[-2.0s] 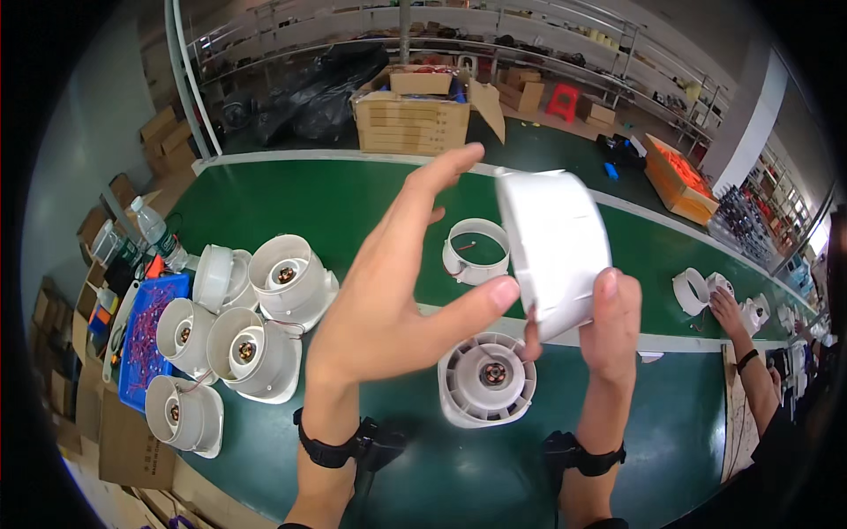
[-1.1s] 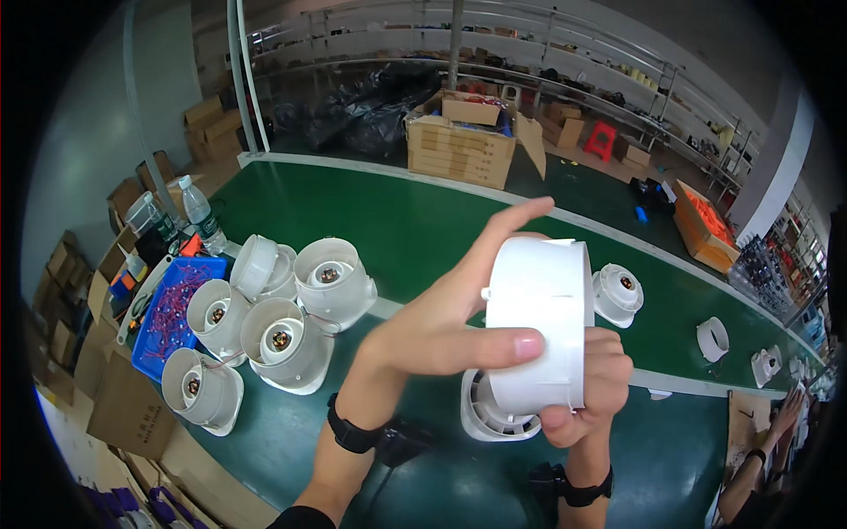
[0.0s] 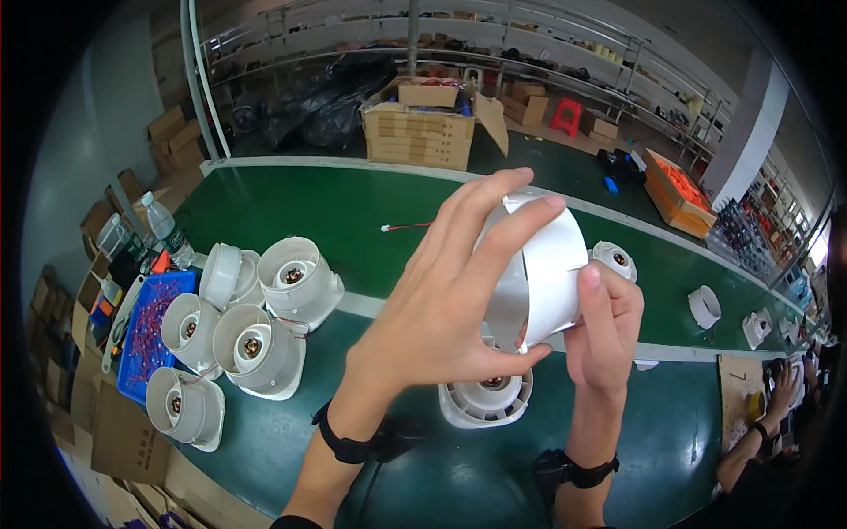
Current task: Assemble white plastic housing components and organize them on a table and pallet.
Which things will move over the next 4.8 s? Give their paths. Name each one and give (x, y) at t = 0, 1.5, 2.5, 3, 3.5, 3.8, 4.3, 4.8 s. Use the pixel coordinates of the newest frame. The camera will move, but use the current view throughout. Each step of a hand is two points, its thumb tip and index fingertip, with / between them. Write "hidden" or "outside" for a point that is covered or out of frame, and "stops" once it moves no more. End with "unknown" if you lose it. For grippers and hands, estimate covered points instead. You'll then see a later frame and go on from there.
white plastic ring with red wire: (540, 271) (560, 262) (554, 292) (533, 239) (492, 295) (472, 282) (400, 249) (404, 244)
right hand: (582, 274)/(547, 287) (598, 298)/(565, 261) (575, 338)/(550, 282) (535, 324)/(532, 296) (482, 358)/(486, 349) (485, 337)/(473, 308) (525, 333)/(518, 313) (502, 336)/(497, 328)

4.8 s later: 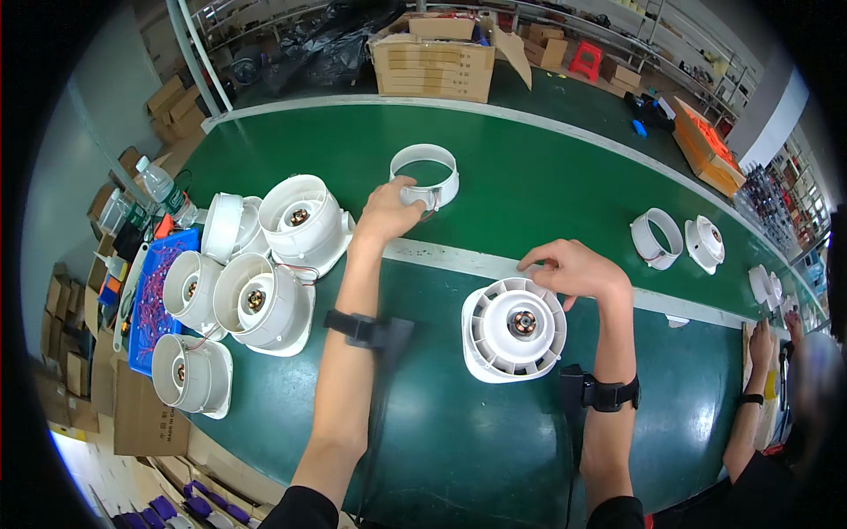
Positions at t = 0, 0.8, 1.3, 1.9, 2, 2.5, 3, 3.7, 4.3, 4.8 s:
white plastic ring with red wire: (423, 177) (433, 183) (452, 185) (476, 193) stops
white finned motor base: (515, 329) (543, 229) (558, 213) (569, 226) stops
white plastic ring with red wire: (299, 216) (299, 216) (299, 216) (299, 216) (297, 213) (446, 290) (466, 258) (565, 188) (576, 186) (630, 229)
white finned motor base: (302, 226) (302, 226) (302, 226) (302, 226) (298, 224) (458, 335) (460, 321) stops
left hand: (420, 204)/(410, 184) (418, 207)/(414, 188) (441, 214)/(435, 180) (348, 211)/(338, 190) (347, 218)/(345, 194) (488, 300)/(501, 280) (431, 138)/(471, 127) (556, 220)/(539, 101) (578, 228)/(554, 103) (592, 297)/(613, 151)
right hand: (534, 278)/(527, 269) (574, 226)/(573, 223) (601, 213)/(592, 210) (597, 221)/(580, 220) (593, 222)/(573, 217) (577, 221)/(559, 209) (603, 197)/(548, 156) (585, 240)/(558, 227) (596, 250)/(571, 239) (598, 296)/(549, 212)

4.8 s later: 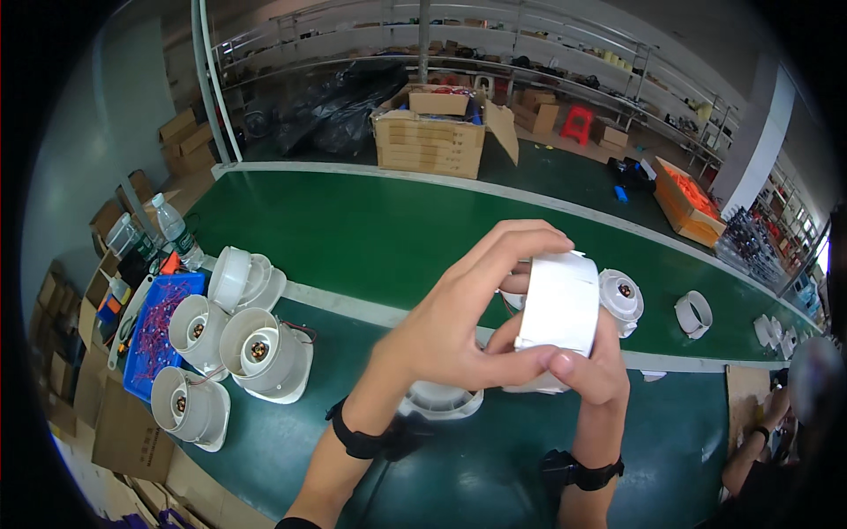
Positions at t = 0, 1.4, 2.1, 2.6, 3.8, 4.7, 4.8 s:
white plastic ring with red wire: (559, 312) (570, 286) (507, 305) (515, 304) (507, 319) (509, 289) (502, 280)
left hand: (542, 362)/(562, 242) (548, 341)/(560, 256) (493, 241)/(481, 183) (523, 296)/(500, 183) (487, 306)/(492, 272) (451, 217)/(461, 205) (449, 210)/(450, 193)
right hand: (546, 362)/(510, 294) (560, 318)/(524, 283) (501, 391)/(501, 364) (543, 341)/(537, 291) (531, 346)/(530, 322) (535, 319)/(531, 301) (539, 311)/(533, 285)

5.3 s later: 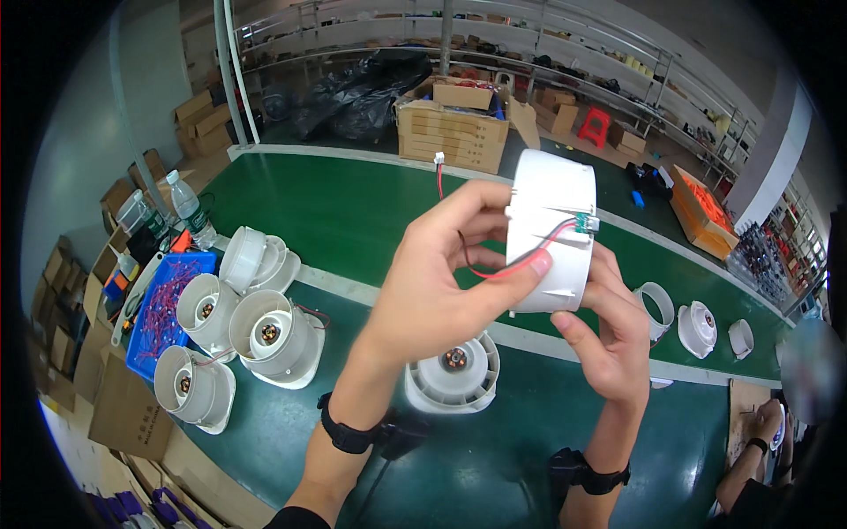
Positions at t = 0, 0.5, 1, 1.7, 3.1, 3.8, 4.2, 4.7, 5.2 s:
white plastic ring with red wire: (551, 233) (563, 254) (597, 210) (501, 263) (503, 270) (503, 270) (503, 270) (503, 270) hidden
white finned motor base: (453, 369) (453, 369) (453, 369) (453, 369) (571, 289) (597, 294) stops
white plastic ring with red wire: (273, 332) (273, 332) (273, 332) (273, 332) (273, 332) (273, 332) (293, 347) (553, 227) (538, 242)
white finned motor base: (274, 341) (274, 341) (274, 341) (274, 341) (274, 341) (274, 341) (289, 363) (336, 380) (424, 405)
left hand: (541, 263)/(524, 196) (521, 318)/(531, 291) (459, 338)/(491, 276) (484, 305)/(504, 277) (485, 307)/(501, 275) (527, 505)/(533, 473) (533, 486)/(526, 469) (491, 390)/(539, 330) (548, 309)/(494, 142)
right hand: (561, 320)/(555, 295) (593, 259)/(582, 245) (593, 265)/(595, 248) (533, 298)/(529, 278) (563, 294)/(586, 254) (312, 359)/(302, 341) (298, 390)/(311, 378) (558, 282)/(546, 241) (514, 336)/(529, 246)

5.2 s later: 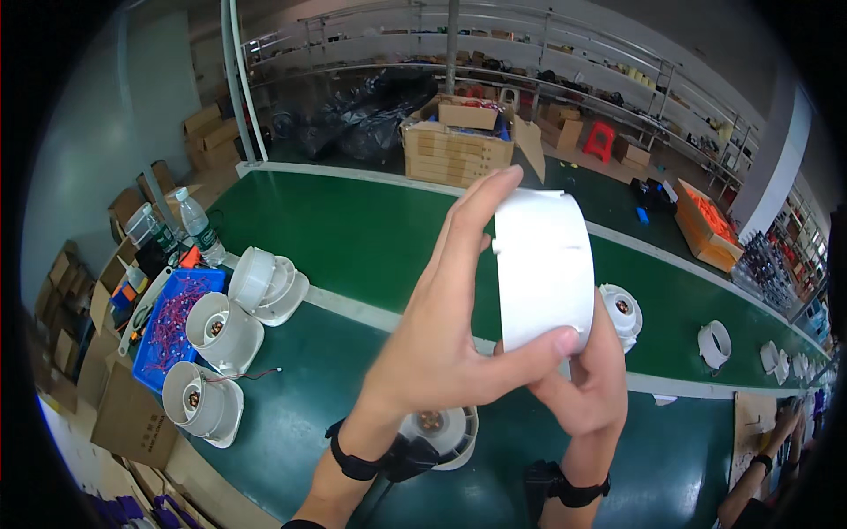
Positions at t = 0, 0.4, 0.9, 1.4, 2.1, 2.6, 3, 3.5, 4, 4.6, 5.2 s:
white plastic ring with red wire: (544, 272) (542, 283) (539, 291) (550, 269) (558, 262) stops
left hand: (551, 340)/(501, 178) (542, 332)/(524, 213) (530, 281)/(533, 216) (476, 236)/(488, 206) (515, 327)/(520, 297) (510, 323)/(510, 291) (508, 323)/(510, 292) (511, 319)/(515, 291) stops
right hand: (518, 365)/(535, 278) (518, 405)/(531, 278) (629, 364)/(531, 268) (579, 330)/(538, 260) (551, 327)/(565, 256) (542, 321)/(558, 253) (545, 321)/(560, 256) (545, 318)/(558, 259) (549, 319)/(558, 260) (552, 311)/(550, 257) (563, 313)/(551, 252)

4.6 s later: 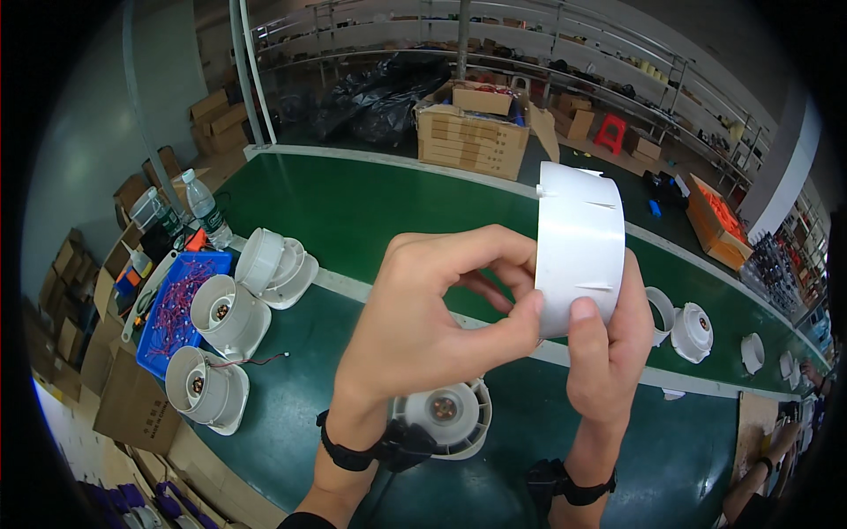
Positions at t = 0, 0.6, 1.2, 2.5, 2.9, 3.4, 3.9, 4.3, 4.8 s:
white plastic ring with red wire: (580, 249) (580, 248) (565, 242) (566, 264) (568, 257) (549, 255) (576, 226) (584, 250) (564, 226)
left hand: (529, 304)/(538, 270) (536, 306)/(544, 275) (576, 309)/(540, 257) (539, 247)/(519, 276) (548, 244)/(528, 280) (547, 293)/(514, 276) (536, 302)/(530, 282) (548, 308)/(543, 289) (557, 294)/(544, 282)
right hand: (579, 298)/(576, 241) (590, 300)/(575, 236) (539, 338)/(561, 227) (543, 344)/(556, 231) (540, 346)/(558, 227) (520, 322)/(531, 259) (566, 280)/(573, 222) (612, 293)/(577, 255) (614, 254)/(587, 236)

